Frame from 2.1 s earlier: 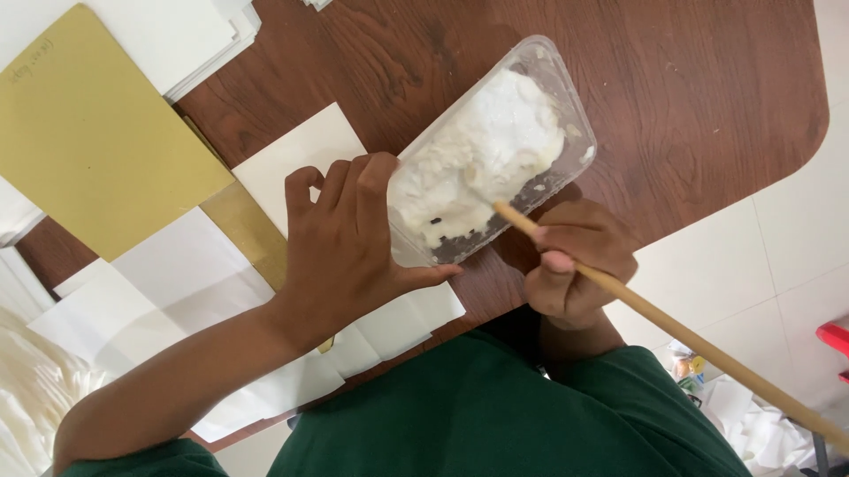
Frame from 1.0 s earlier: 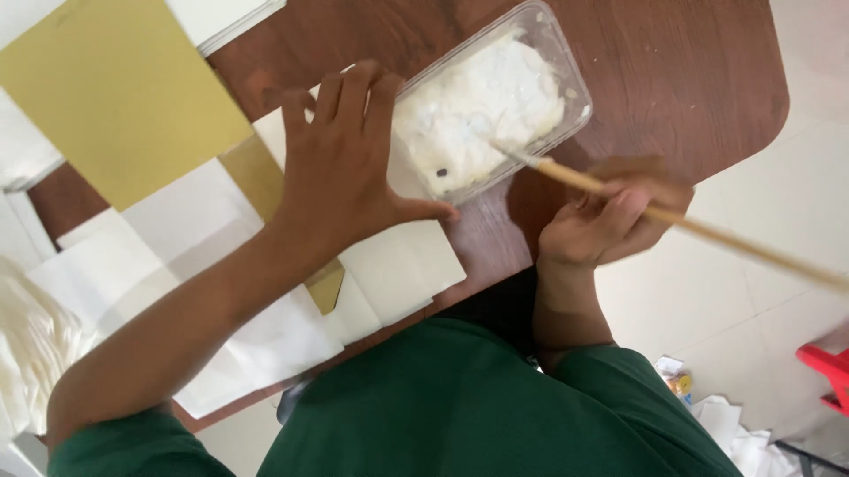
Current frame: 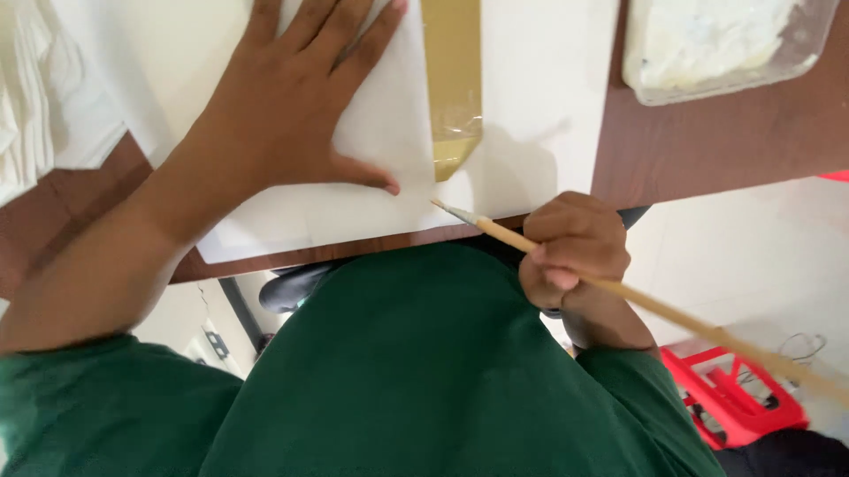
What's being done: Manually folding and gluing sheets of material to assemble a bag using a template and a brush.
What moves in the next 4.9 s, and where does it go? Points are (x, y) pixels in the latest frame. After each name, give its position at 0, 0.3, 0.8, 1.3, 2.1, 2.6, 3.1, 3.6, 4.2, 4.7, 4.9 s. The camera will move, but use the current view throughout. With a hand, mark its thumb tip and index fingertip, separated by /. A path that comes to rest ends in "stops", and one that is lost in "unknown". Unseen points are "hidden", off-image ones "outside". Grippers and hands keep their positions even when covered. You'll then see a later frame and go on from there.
wooden-handled glue brush: (577, 272) (543, 297) (553, 282) (547, 284) (559, 282) (625, 216) (701, 186) (725, 60) (736, 5) outside outside
left hand: (395, 188)/outside (399, 188)/outside (399, 191)/(409, 3) (400, 188)/outside (400, 193)/outside (409, 216)/(452, 13) (611, 221)/(619, 155) outside/(751, 3) outside outside outside
right hand: (563, 274)/(545, 253) (495, 282)/(495, 262) (506, 265)/(501, 255) (503, 271)/(498, 255) (525, 272)/(522, 255) (649, 235)/(603, 201) (637, 167)/(649, 169) outside (842, 72)/outside outside (657, 154)/(666, 139)

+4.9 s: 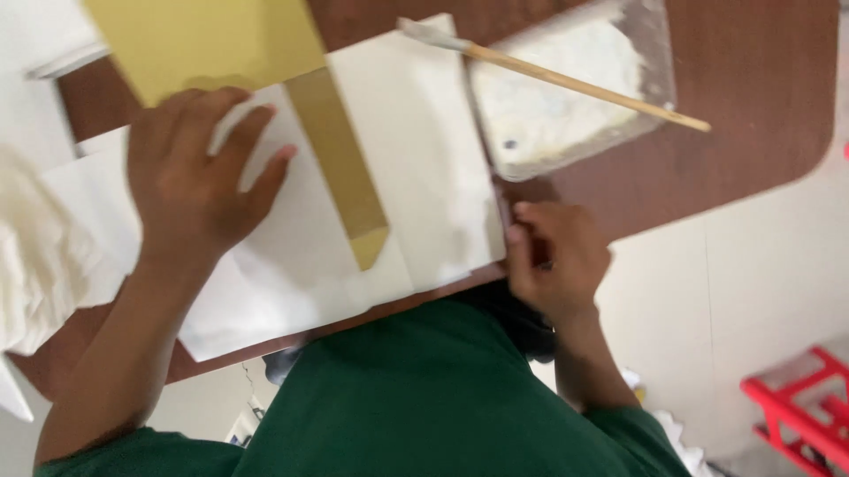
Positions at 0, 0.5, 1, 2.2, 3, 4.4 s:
left hand: (291, 135)/(267, 116) (268, 164)/(246, 140) (262, 166)/(244, 143) (285, 170)/(266, 138) (287, 173)/(269, 137) (328, 252)/(261, 133)
right hand: (521, 228)/(529, 214) (396, 243)/(419, 193) (375, 241)/(415, 168) (293, 148)/(315, 158) (286, 147)/(304, 161) (372, 334)/(389, 274)

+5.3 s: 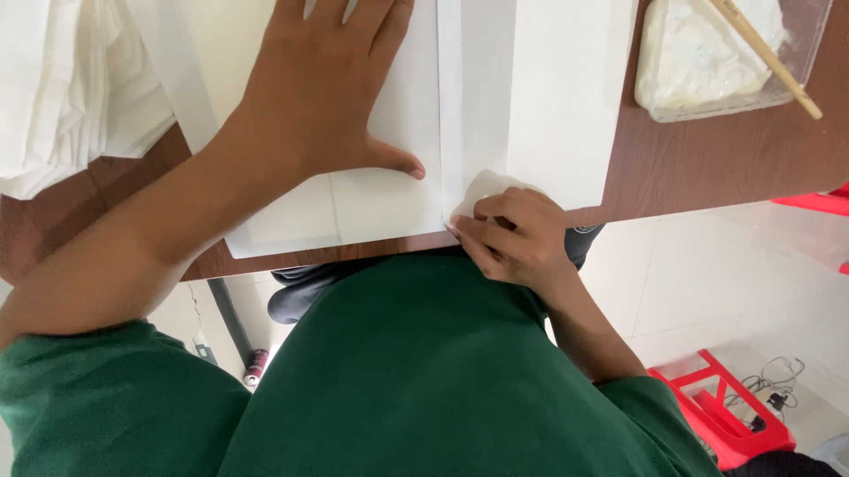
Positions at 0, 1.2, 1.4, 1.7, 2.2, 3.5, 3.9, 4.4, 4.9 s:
white paper sheet (bag blank): (415, 99) (415, 88) (419, 88) (419, 109) (419, 109) (419, 109) (419, 109) (419, 109) (403, 126)
left hand: (416, 167)/outside (383, 2)/outside unknown
right hand: (455, 215)/(463, 224) (439, 122)/(427, 38) (433, 226)/(427, 141) (448, 278)/(434, 213) (483, 271)/(468, 228) (471, 172)/(471, 149) (469, 176)/(468, 153) (464, 183)/(463, 162) (467, 180)/(464, 162)

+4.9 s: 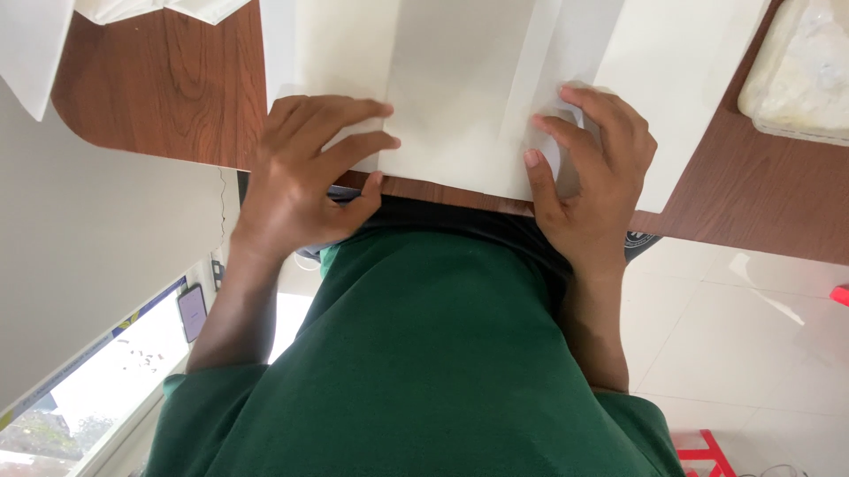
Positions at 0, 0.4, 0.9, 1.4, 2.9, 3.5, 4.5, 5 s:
white paper sheet (bag blank): (491, 53) (494, 53) (497, 47) (504, 42) (498, 30) (503, 18) (507, 1) (499, 8)
left hand: (379, 163)/(387, 147) (390, 159)/(406, 155) (386, 148)/(394, 155) (388, 110)/(449, 99) (497, 39)/(479, 37) (496, 22)/(483, 19) (497, 3)/outside (473, 92)/outside
right hand: (535, 141)/(537, 122) (534, 142)/(538, 122) (541, 144)/(541, 124) (556, 144)/(558, 111) (524, 47)/(531, 69) (528, 37)/(528, 44) (565, 29)/(516, 5) (477, 113)/(474, 81)

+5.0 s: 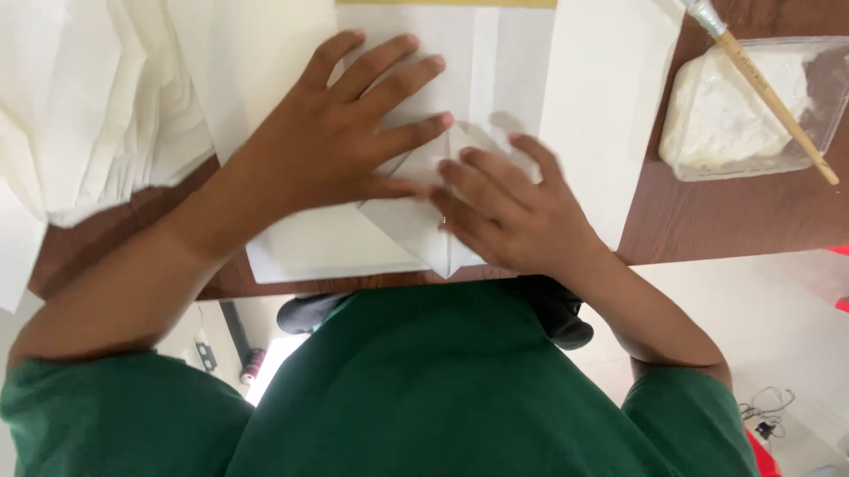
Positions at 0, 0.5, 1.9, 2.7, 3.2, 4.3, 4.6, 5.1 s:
right hand: (440, 212)/(431, 186) (458, 313)/(428, 267) (491, 161)/(497, 162) (476, 170)/(495, 162) (481, 166)/(497, 168) (473, 170)/(477, 158) (471, 168)/(463, 158) (458, 173)/(451, 168)

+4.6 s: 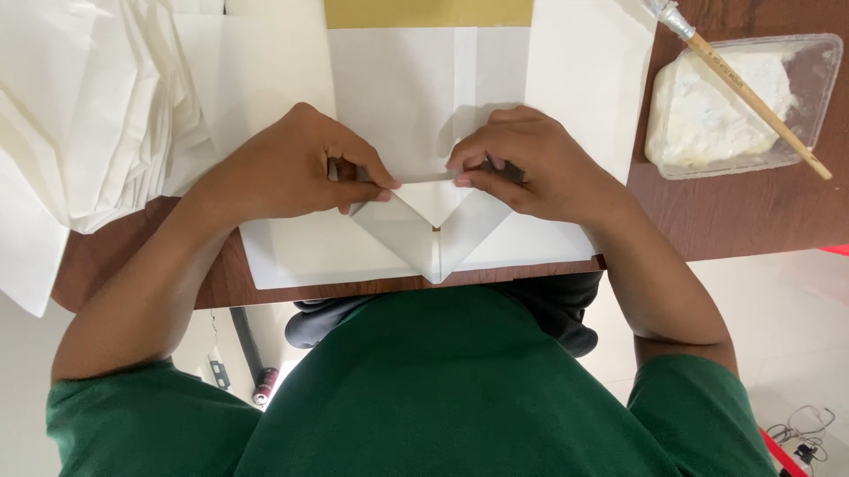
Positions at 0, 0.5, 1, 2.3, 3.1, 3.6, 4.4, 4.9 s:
left hand: (379, 191)/(391, 197) (391, 194)/(391, 193) (404, 176)/(406, 185) (418, 205)/(404, 185) (403, 207)/(400, 188) (413, 171)/(413, 141) (415, 154)/(413, 142) (412, 170)/(408, 165)
right hand: (461, 178)/(452, 168) (448, 182)/(440, 177) (439, 176)/(448, 180) (434, 209)/(439, 168) (442, 210)/(446, 176) (460, 163)/(453, 150) (456, 163)/(456, 148) (453, 172)/(473, 174)

